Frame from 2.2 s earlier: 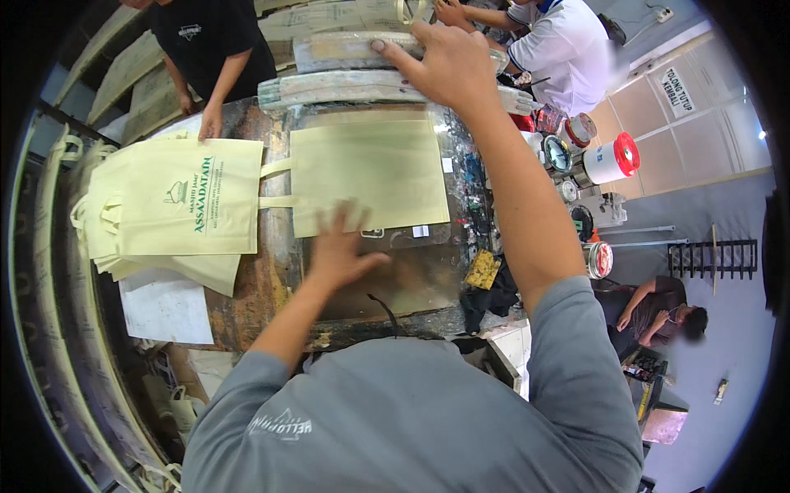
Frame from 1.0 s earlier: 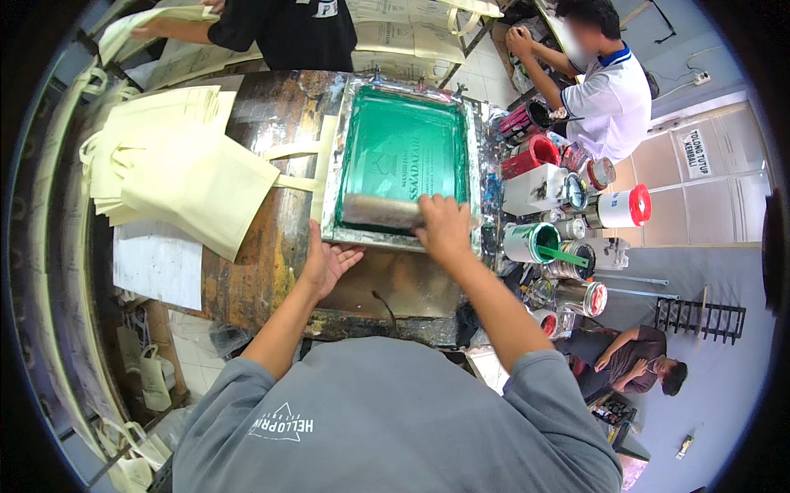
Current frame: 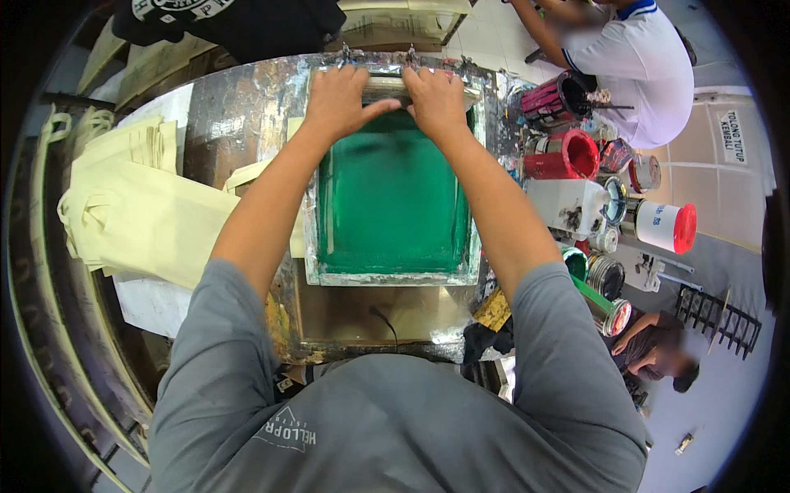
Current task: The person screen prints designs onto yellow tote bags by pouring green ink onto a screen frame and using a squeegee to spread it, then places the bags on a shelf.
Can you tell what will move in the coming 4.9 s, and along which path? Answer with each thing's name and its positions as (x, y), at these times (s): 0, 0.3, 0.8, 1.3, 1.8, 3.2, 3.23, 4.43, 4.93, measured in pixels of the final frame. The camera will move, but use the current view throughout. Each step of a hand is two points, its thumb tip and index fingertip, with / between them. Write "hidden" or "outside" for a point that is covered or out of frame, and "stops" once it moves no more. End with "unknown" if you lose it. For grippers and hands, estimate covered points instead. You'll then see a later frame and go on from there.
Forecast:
screen printing frame with green ink: (393, 191) (393, 191) (393, 191) (390, 187) (394, 173) (368, 116) (371, 120) (399, 114) (385, 172)
wooden squeegee: (390, 89) (400, 153) (396, 230) (400, 240) (432, 118) (397, 78) (389, 84) (402, 52) (401, 182)
yellow tote bag: (298, 210) (298, 210) (298, 210) (298, 210) (386, 189) (194, 151) (194, 151) hidden hidden
yellow tote bag: (158, 222) (158, 222) (158, 222) (158, 222) (158, 222) (182, 227) (179, 228) (381, 178) (291, 204)
left hand: (391, 98)/(362, 73) (389, 162)/(356, 154) (385, 261)/(361, 215) (340, 272)/(312, 236) (326, 231)/(290, 222) (236, 241)/(229, 232) (234, 241)/(228, 233) (434, 229)/(430, 195) (215, 258)/(296, 220)
right hand: (413, 99)/(407, 81) (412, 157)/(407, 147) (418, 239)/(415, 217) (393, 258)/(416, 235) (417, 139)/(482, 119) (436, 98)/(505, 98) (432, 103)/(504, 102) (387, 43)/(476, 56) (420, 204)/(444, 160)

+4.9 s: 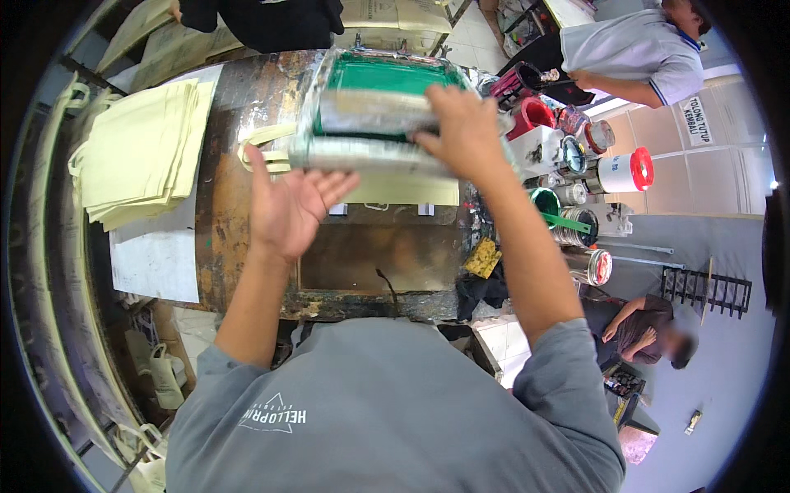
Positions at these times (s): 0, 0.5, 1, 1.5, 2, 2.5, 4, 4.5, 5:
screen printing frame with green ink: (393, 111) (398, 135) (393, 147) (395, 136) (395, 136) (395, 136) (392, 46) (399, 56) (405, 51)
wooden squeegee: (405, 113) (399, 187) (398, 88) (391, 77) (387, 189) (394, 202) (426, 10) (429, 21) (427, 20)
yellow tote bag: (383, 187) (383, 187) (383, 187) (383, 187) (383, 187) (383, 187) (197, 103) (223, 21) (223, 21)
left hand: (256, 148)/(319, 148) (297, 198)/(337, 206) (311, 208)/(336, 226) (382, 81)/(361, 68) (373, 197)/(348, 186) (331, 233)/(309, 196) (142, 125)/(119, 115) (187, 160)/(174, 163) (181, 161)/(176, 164)
right hand: (418, 130)/(435, 98) (409, 200)/(409, 176) (406, 100)/(404, 80) (404, 95)/(401, 74) (406, 192)/(400, 181) (402, 213)/(396, 195) (456, 7)/(485, 12) (465, 13)/(489, 24) (453, 18)/(480, 24)

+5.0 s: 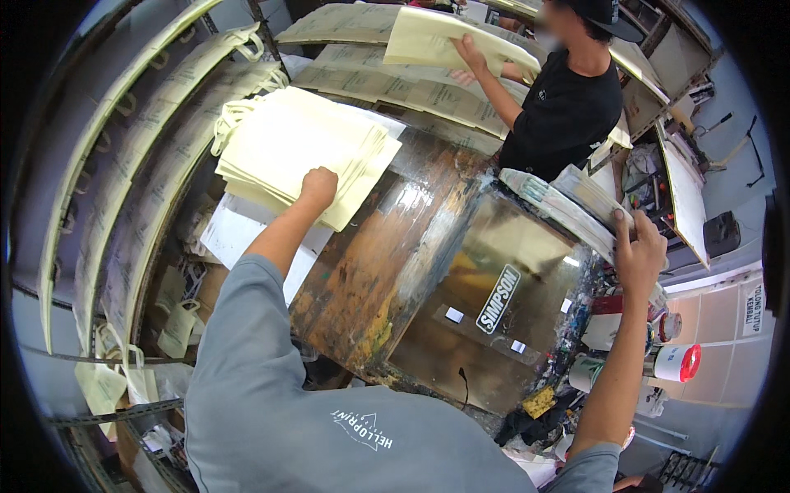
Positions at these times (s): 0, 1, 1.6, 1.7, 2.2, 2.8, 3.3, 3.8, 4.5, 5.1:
screen printing frame with green ink: (565, 213) (571, 220) (571, 219) (573, 223) (581, 230) (579, 224) (545, 256) (558, 236) (571, 226) (562, 236)
wooden squeegee: (599, 206) (605, 208) (598, 202) (604, 208) (613, 216) (607, 209) (575, 260) (589, 232) (602, 212) (594, 223)
yellow tote bag: (302, 145) (297, 146) (410, 206) (446, 234) (507, 269) (506, 277) (514, 307) (504, 276) (504, 278) (515, 281)
left hand: (330, 188)/(324, 186) (334, 181)/(334, 183) (461, 257)/(454, 248) (492, 282)/(488, 273) (545, 326)/(541, 310) (503, 361)/(511, 325) (494, 290)/(486, 252) (426, 294)/(441, 281) (451, 307)/(467, 291) (518, 320)/(519, 277)
right hand: (618, 216)/(631, 224) (619, 213)/(632, 225) (610, 208)/(624, 224) (609, 211)/(623, 228) (614, 207)/(626, 228) (616, 208)/(628, 224) (573, 262)/(597, 263) (593, 236)/(611, 243) (602, 217)/(619, 228) (591, 233)/(610, 237)

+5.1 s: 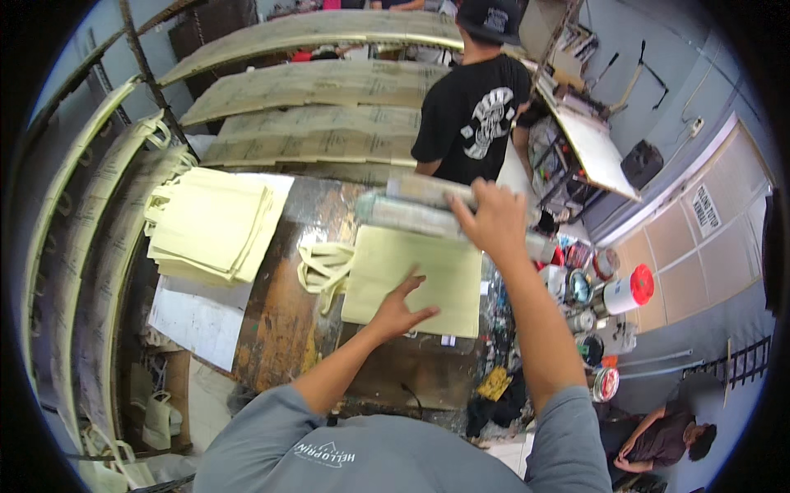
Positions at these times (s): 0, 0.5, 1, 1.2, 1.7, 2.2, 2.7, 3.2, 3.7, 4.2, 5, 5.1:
screen printing frame with green ink: (432, 222) (421, 268) (422, 275) (424, 277) (422, 279) (425, 271) (425, 271) (425, 271) (421, 278) (422, 270) stops
wooden squeegee: (452, 197) (431, 296) (429, 267) (431, 230) (431, 216) (429, 221) (419, 301) (424, 318) (435, 229) (436, 212) (467, 249) (474, 253)
yellow tote bag: (413, 280) (356, 268) stops
left hand: (423, 311)/(416, 274) (344, 311)/(372, 319) (342, 323)/(366, 331) (339, 325)/(365, 334) (343, 324)/(370, 346) (427, 225)/(413, 208) (412, 308)/(393, 296) (388, 339)/(361, 301) (368, 351)/(352, 318) (369, 351)/(350, 314) (381, 340)/(360, 301) (381, 340)/(360, 301)
right hand: (451, 206)/(475, 203) (442, 312)/(449, 285) (440, 281)/(441, 261) (441, 243)/(442, 223) (445, 229)/(446, 207) (440, 236)/(439, 218) (432, 307)/(430, 297) (433, 329)/(431, 312) (445, 240)/(447, 223) (448, 223)/(447, 203) (469, 260)/(479, 245) (475, 266)/(487, 250)

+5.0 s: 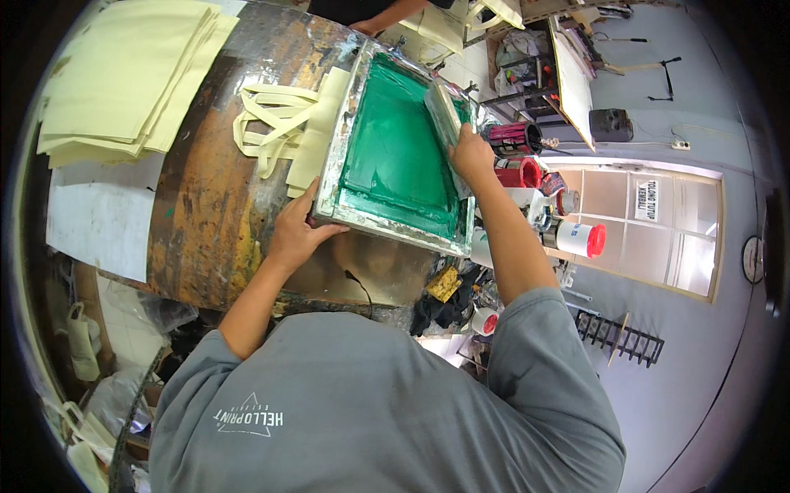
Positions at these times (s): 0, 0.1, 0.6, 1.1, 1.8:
wooden squeegee: (449, 136) (456, 143) (462, 181) (416, 152) (421, 189)
right hand: (448, 148)/(465, 136) (453, 156)/(471, 145) (461, 181)/(477, 178) (409, 156)/(433, 152) (441, 210)/(442, 186)

